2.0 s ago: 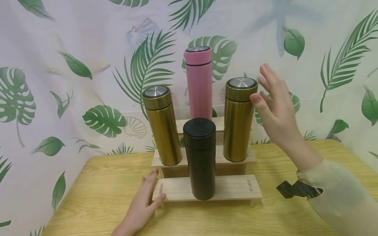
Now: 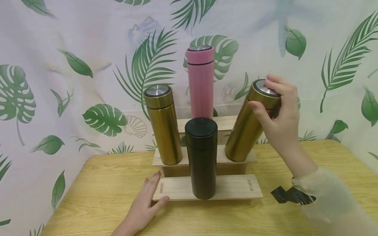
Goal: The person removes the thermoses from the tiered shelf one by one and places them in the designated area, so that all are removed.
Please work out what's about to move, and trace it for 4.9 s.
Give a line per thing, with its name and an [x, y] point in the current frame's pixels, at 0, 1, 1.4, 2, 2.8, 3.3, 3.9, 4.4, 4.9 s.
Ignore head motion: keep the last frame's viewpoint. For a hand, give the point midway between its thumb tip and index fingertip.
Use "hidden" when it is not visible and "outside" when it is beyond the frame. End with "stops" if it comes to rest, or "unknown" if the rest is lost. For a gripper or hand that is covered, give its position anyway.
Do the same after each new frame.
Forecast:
gold thermos: [250, 123] [283, 122] [300, 131] [318, 133] [320, 132] stops
right hand: [260, 96] [301, 90] [295, 101] [318, 104] [323, 104] [322, 105] [262, 109] [210, 131] [200, 138]

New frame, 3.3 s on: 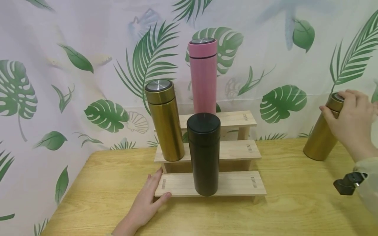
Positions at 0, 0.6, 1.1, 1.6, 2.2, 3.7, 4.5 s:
black thermos: [205, 155] [205, 155] [205, 155] [205, 155] [218, 155] [294, 141] [290, 128]
right hand: [330, 101] [267, 105] [213, 127] [202, 135] [225, 138] [295, 116] [288, 101]

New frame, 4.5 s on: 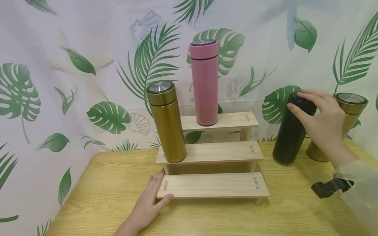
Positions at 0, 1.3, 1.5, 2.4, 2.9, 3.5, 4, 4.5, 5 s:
pink thermos: [206, 83] [206, 83] [206, 83] [206, 83] [206, 83] [210, 85] [221, 90] [234, 106] [277, 122]
right hand: [290, 101] [289, 104] [290, 104] [240, 86] [210, 58] [215, 62] [232, 74] [252, 94] [295, 112]

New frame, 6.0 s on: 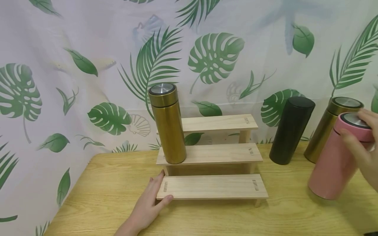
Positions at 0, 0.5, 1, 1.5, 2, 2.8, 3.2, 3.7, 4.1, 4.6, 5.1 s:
pink thermos: [339, 157] [343, 158] [345, 158] [345, 158] [344, 159] [349, 158] stops
gold thermos: [169, 125] [169, 125] [169, 125] [169, 125] [169, 125] [169, 125] [169, 125] [169, 125] [170, 126] [176, 128] [191, 129]
right hand: [341, 119] [345, 122] [348, 125] [350, 127] [348, 125] [236, 116] [202, 111] [166, 104] [166, 107] [182, 111] [210, 113]

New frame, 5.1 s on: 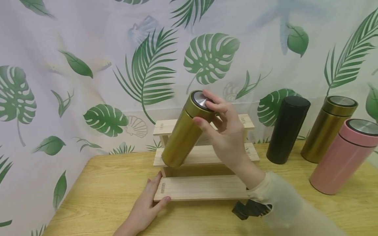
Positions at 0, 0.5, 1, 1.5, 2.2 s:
gold thermos: [187, 130] [240, 131] [282, 134] [297, 148] [295, 151]
right hand: [206, 114] [251, 108] [292, 106] [300, 117] [298, 125]

